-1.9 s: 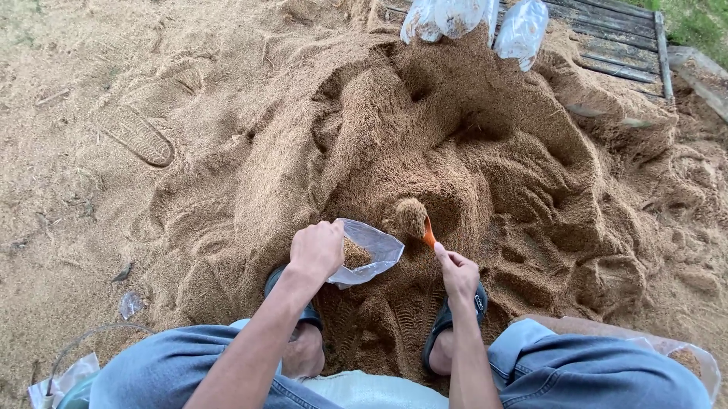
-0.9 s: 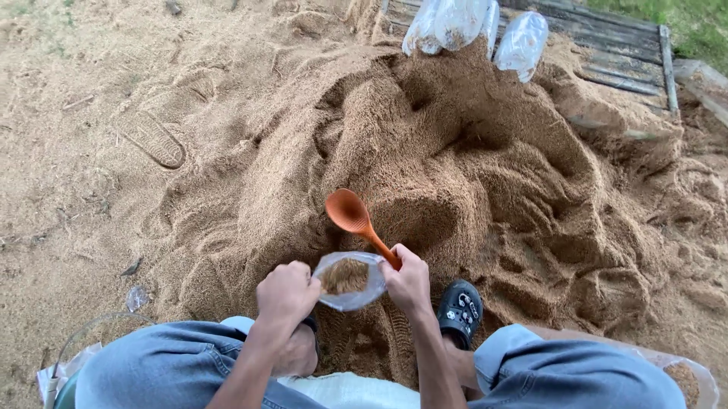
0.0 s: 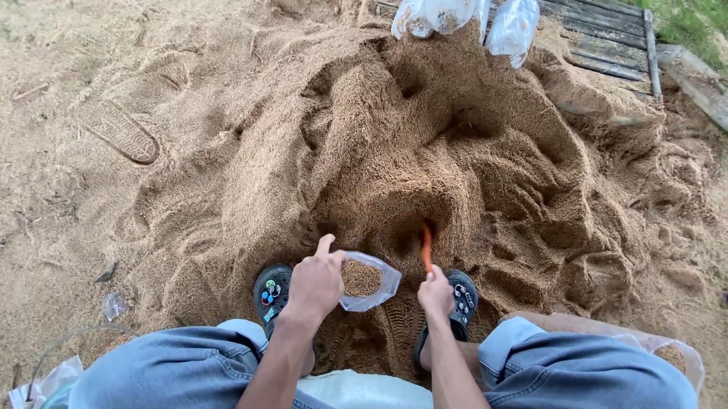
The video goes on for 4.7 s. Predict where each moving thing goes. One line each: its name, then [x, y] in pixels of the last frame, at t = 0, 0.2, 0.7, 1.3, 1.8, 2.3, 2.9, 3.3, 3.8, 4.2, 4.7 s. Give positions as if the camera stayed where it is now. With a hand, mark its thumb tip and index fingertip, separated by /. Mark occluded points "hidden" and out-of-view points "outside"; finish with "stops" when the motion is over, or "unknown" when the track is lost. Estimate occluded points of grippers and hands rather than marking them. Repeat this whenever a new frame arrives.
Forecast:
orange plastic spoon: [427, 248] [417, 255] [428, 228] [440, 233] [417, 235] [400, 237] [416, 248] [422, 247] [412, 230] [437, 203] [435, 248]
open clear plastic bag with sawdust: [366, 281] [358, 271] [366, 260] stops
left hand: [327, 268]/[342, 268] [322, 278]/[344, 240] [325, 267]/[347, 231] [324, 266]/[343, 227] [319, 265]/[341, 225] [322, 259]/[340, 225] [323, 258]/[342, 225] [323, 257]/[339, 226] [323, 257]/[337, 225] [323, 254]/[337, 225] [324, 257]/[338, 251]
right hand: [428, 274]/[424, 268] [423, 270]/[418, 272] [442, 237]/[438, 254] [443, 260]/[443, 254] [431, 251]/[425, 257] [427, 249]/[425, 248] [423, 271]/[421, 264] [432, 266]/[426, 269] [430, 240]/[425, 252] [448, 235]/[449, 228] [440, 277]/[438, 273]

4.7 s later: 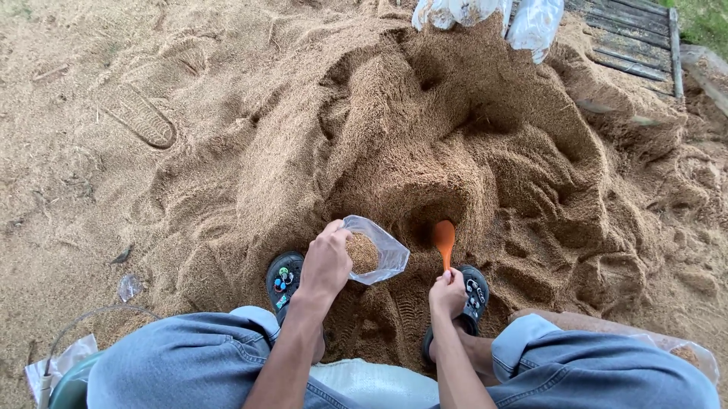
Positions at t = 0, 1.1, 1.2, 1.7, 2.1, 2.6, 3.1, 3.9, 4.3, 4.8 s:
orange plastic spoon: [445, 244] [426, 203] [451, 211] [434, 244] [441, 220] [450, 216] [433, 242] [439, 193] [419, 252] [444, 217]
left hand: [336, 247]/[351, 243] [339, 244]/[351, 223] [337, 246]/[350, 223] [337, 246]/[350, 223] [340, 245]/[351, 217] [337, 243]/[349, 226] [338, 245]/[350, 221] stops
right hand: [449, 274]/[447, 270] [444, 239]/[439, 225] [457, 246]/[457, 233] [443, 261]/[437, 262] [456, 235]/[449, 239] [461, 245]/[457, 241] [441, 259]/[436, 265] [453, 235]/[446, 221] [430, 270]/[426, 264] [460, 228]/[452, 232]

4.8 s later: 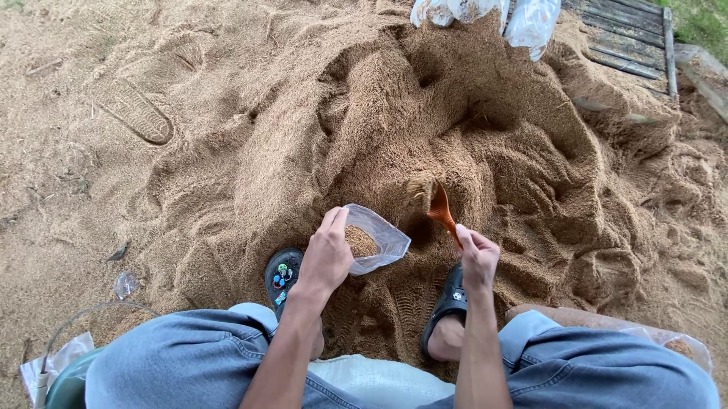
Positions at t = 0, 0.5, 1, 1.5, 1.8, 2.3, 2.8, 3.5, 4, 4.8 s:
orange plastic spoon: [442, 212] [433, 210] [432, 236] [423, 246] [433, 218] [439, 195] [422, 246] [414, 198] [478, 199] [433, 242]
right hand: [458, 224]/[451, 228] [451, 238]/[447, 229] [442, 262]/[440, 257] [432, 265]/[428, 266] [447, 233]/[440, 240] [450, 236]/[447, 219] [432, 264]/[429, 265] [439, 230]/[434, 219] [479, 227]/[480, 221] [442, 255]/[437, 260]

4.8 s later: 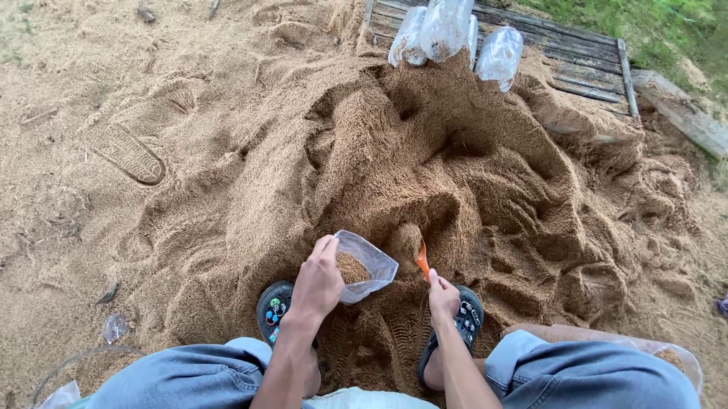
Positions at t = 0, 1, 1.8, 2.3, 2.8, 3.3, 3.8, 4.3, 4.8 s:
orange plastic spoon: [422, 260] [431, 218] [423, 238] [387, 236] [420, 265] [418, 255] [385, 240] [439, 245] [412, 265]
right hand: [431, 273]/[427, 278] [446, 254]/[442, 246] [438, 251]/[438, 266] [420, 250]/[423, 247] [426, 288]/[423, 281] [436, 271]/[431, 278] [414, 257]/[412, 252] [440, 274]/[441, 265] [428, 282]/[427, 284]

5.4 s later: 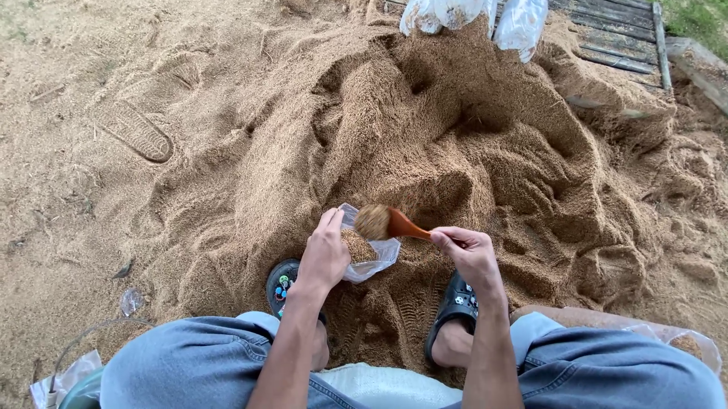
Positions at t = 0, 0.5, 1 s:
orange plastic spoon: [403, 226] [445, 236] [431, 228]
right hand: [433, 237]/[431, 235] [450, 262]/[448, 255] [447, 241]/[446, 248]

